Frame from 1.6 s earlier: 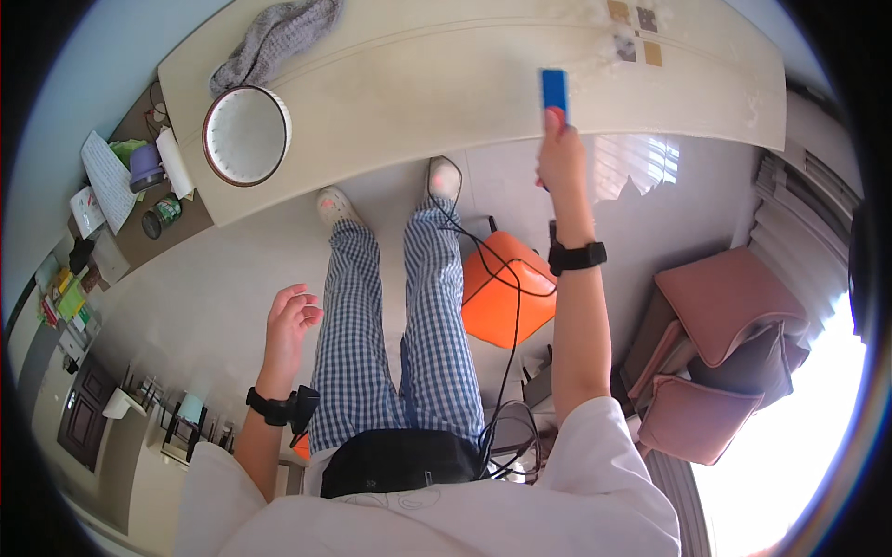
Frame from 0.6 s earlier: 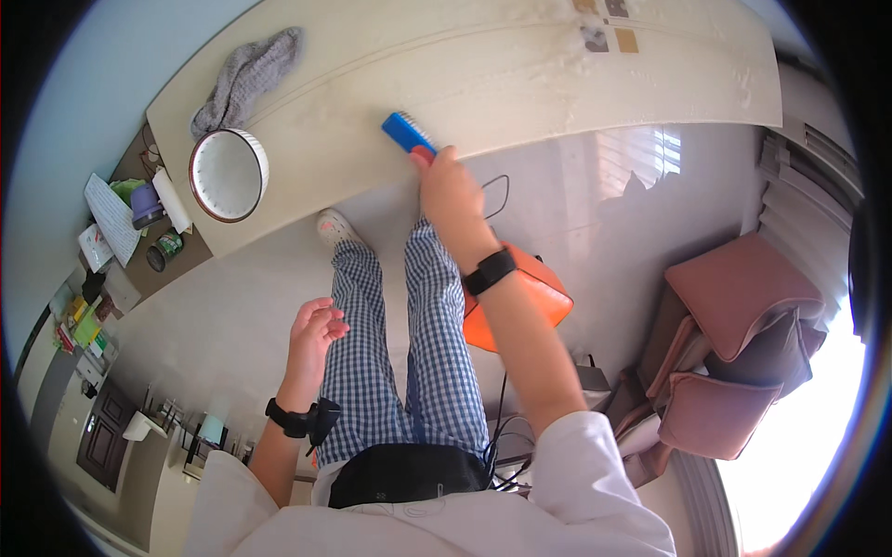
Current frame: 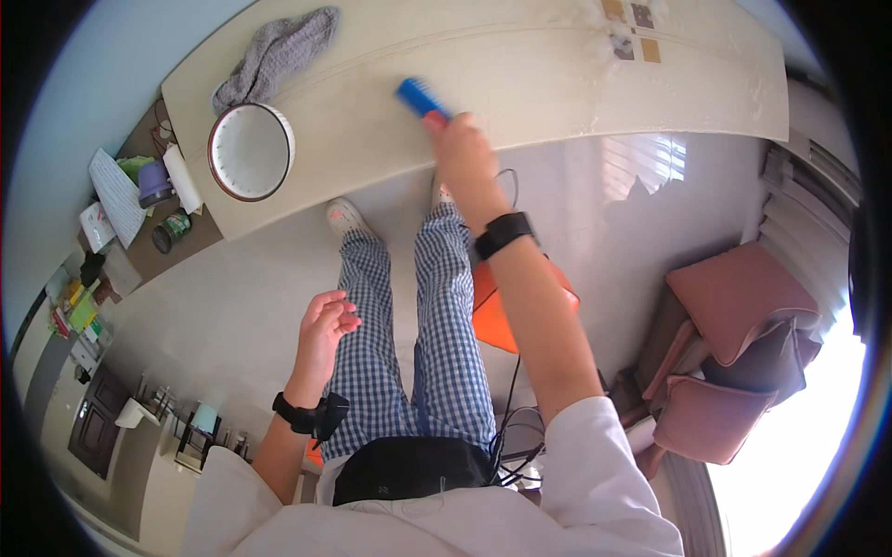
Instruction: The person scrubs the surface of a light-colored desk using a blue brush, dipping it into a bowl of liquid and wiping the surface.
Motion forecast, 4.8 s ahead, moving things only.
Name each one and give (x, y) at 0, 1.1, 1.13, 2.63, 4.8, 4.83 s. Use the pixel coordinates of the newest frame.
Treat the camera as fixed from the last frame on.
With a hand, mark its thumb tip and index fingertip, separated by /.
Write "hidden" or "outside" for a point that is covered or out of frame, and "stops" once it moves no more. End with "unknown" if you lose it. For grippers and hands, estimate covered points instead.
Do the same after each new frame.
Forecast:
blue scrub brush with red grip: (436, 118) (441, 130) (459, 124) (420, 140) (502, 83) (502, 84)
left hand: (338, 305)/(344, 295) (297, 316)/(306, 305) (295, 316)/(304, 305) (298, 317)/(305, 303) (309, 303)/(318, 293) (311, 303)/(320, 294)
right hand: (439, 117)/(466, 131) (439, 128)/(476, 139) (457, 124)/(494, 136) (417, 127)/(452, 137) (485, 77)/(513, 116) (483, 83)/(510, 119)

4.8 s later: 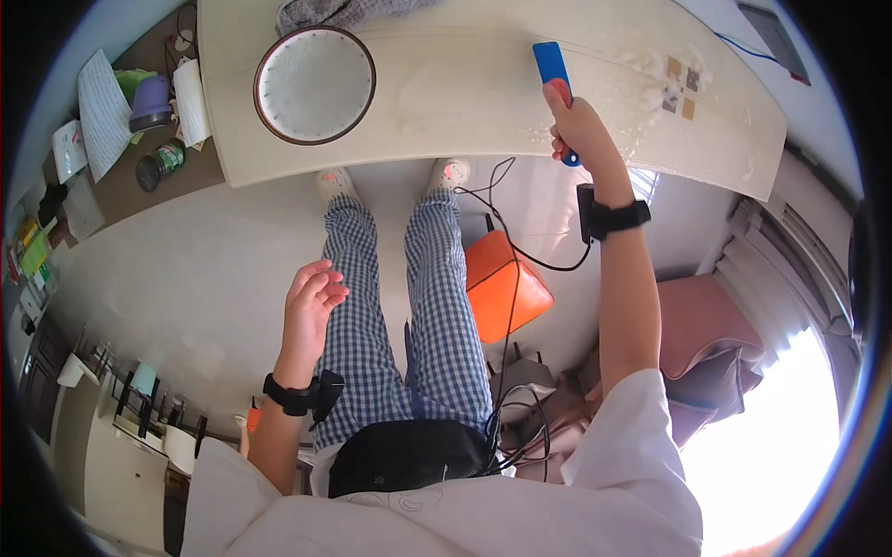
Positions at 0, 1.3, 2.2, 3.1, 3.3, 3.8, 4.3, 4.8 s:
blue scrub brush with red grip: (559, 96) (520, 118) (516, 108) (501, 130) (514, 98) (529, 112) (489, 122) (537, 115)
left hand: (321, 274)/(329, 264) (320, 271)/(330, 260) (323, 273)/(332, 263) (321, 268)/(330, 260) (287, 229)/(299, 221) (236, 204)/(230, 190) (248, 172)/(240, 176) (251, 175)/(238, 175)
right hand: (545, 91)/(555, 129) (512, 130)/(528, 151) (505, 120)/(517, 142) (500, 130)/(514, 151) (504, 107)/(517, 133) (531, 118)/(533, 131) (483, 122)/(509, 145) (509, 122)/(532, 149)

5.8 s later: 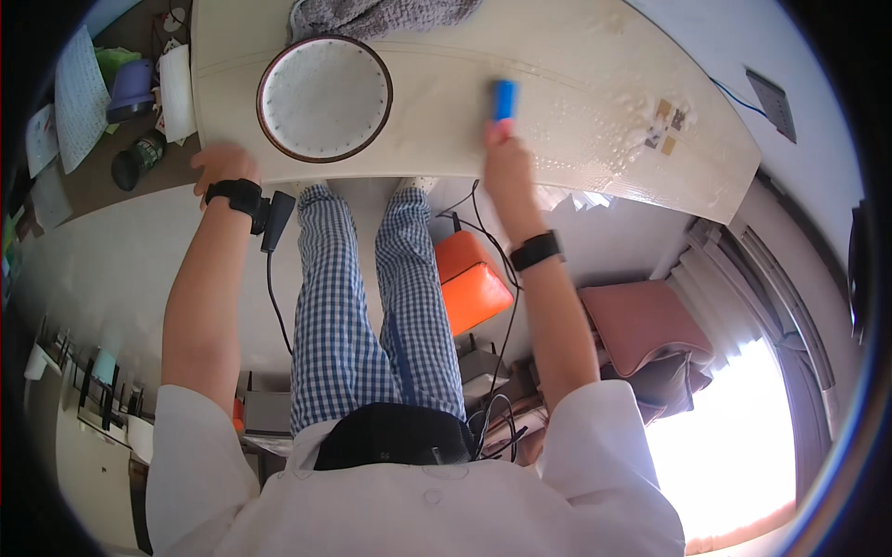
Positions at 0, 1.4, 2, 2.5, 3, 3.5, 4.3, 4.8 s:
blue scrub brush with red grip: (503, 125) (471, 140) (509, 110) (495, 156) (567, 123) (505, 138) (571, 185) (503, 179)
left hand: (204, 169)/(198, 186) (210, 163)/(209, 178) (222, 164)/(207, 171) (197, 174)/(206, 186) (220, 176)/(210, 178) (220, 178)/(212, 179) (190, 175)/(186, 179) (201, 170)/(195, 175)
right hand: (483, 140)/(499, 159) (475, 146)/(494, 161) (485, 132)/(501, 147) (483, 158)/(502, 172) (527, 137)/(541, 141) (483, 150)/(496, 153) (577, 188)/(556, 199) (509, 179)/(495, 207)

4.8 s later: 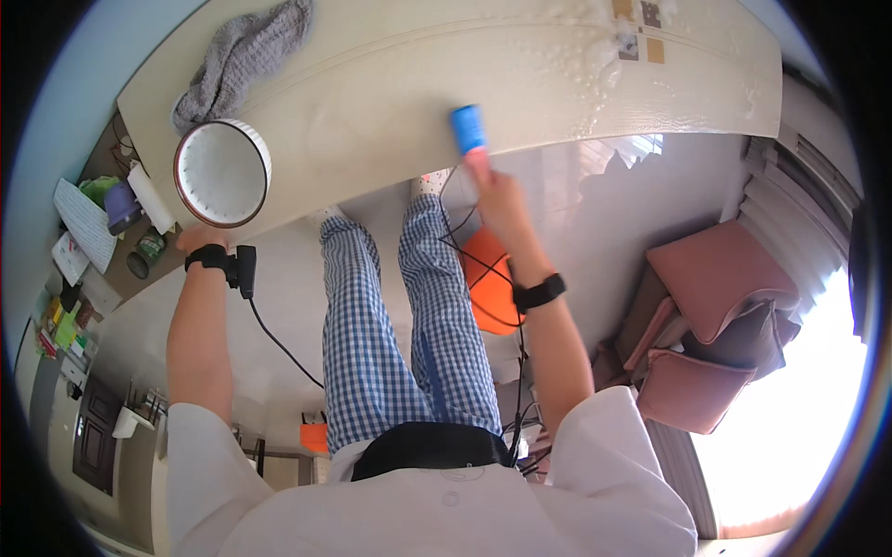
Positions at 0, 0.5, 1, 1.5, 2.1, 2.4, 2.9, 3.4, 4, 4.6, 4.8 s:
blue scrub brush with red grip: (477, 157) (539, 149) (509, 137) (577, 135) (592, 140) (579, 132) (514, 153) (500, 147) (502, 158) (454, 159) (492, 120)
left hand: (210, 237)/(207, 243) (210, 243)/(208, 243) (212, 243)/(209, 245) (246, 229)/(241, 229) (260, 229)/(252, 229) (250, 230)/(240, 232) (235, 233)/(232, 233) (234, 242)/(229, 241) (230, 237)/(227, 231) (242, 236)/(226, 230) (247, 224)/(227, 220)
right hand: (479, 155)/(483, 190) (528, 149)/(522, 184) (495, 149)/(502, 173) (563, 140)/(548, 179) (573, 139)/(560, 180) (554, 131)/(551, 171) (495, 160)/(514, 184) (497, 168)/(510, 173) (499, 166)/(502, 191) (468, 153)/(481, 196) (496, 117)/(508, 166)

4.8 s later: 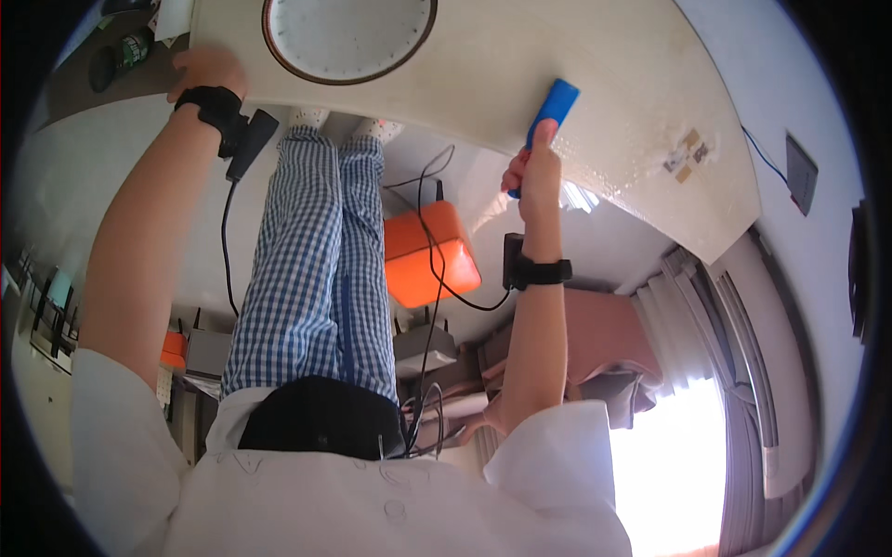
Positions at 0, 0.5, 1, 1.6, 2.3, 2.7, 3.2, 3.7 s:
blue scrub brush with red grip: (545, 130) (581, 138) (594, 146) (588, 144) (615, 137) (622, 107) (597, 173) (611, 174)
left hand: (223, 84)/(204, 70) (216, 84)/(208, 72) (198, 89)/(191, 88) (198, 87)/(191, 88) (197, 86)/(192, 87) (194, 85)/(188, 81) (199, 86)/(192, 85) (198, 81)/(191, 73)
right hand: (554, 131)/(530, 169) (554, 132)/(559, 163) (555, 138)/(582, 163) (544, 146)/(581, 167) (567, 133)/(593, 152) (569, 108)/(603, 133) (605, 173)/(574, 177) (595, 171)/(582, 178)

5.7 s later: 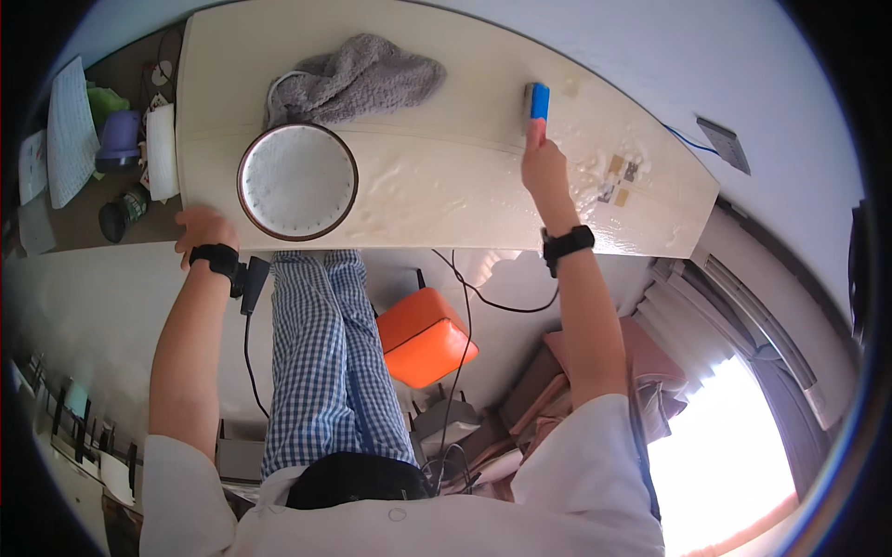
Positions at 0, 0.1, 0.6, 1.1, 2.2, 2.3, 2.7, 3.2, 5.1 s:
blue scrub brush with red grip: (537, 125) (566, 135) (588, 121) (608, 140) (491, 138) (491, 138) (491, 138) (491, 138) (539, 135)
right hand: (552, 129)/(555, 139) (559, 145)/(567, 128) (581, 119)/(576, 153) (601, 136)/(603, 163) (335, 171)/(335, 152) (326, 166)/(329, 152) (299, 158)/(305, 168) (442, 127)/(415, 137) (533, 143)/(532, 150)

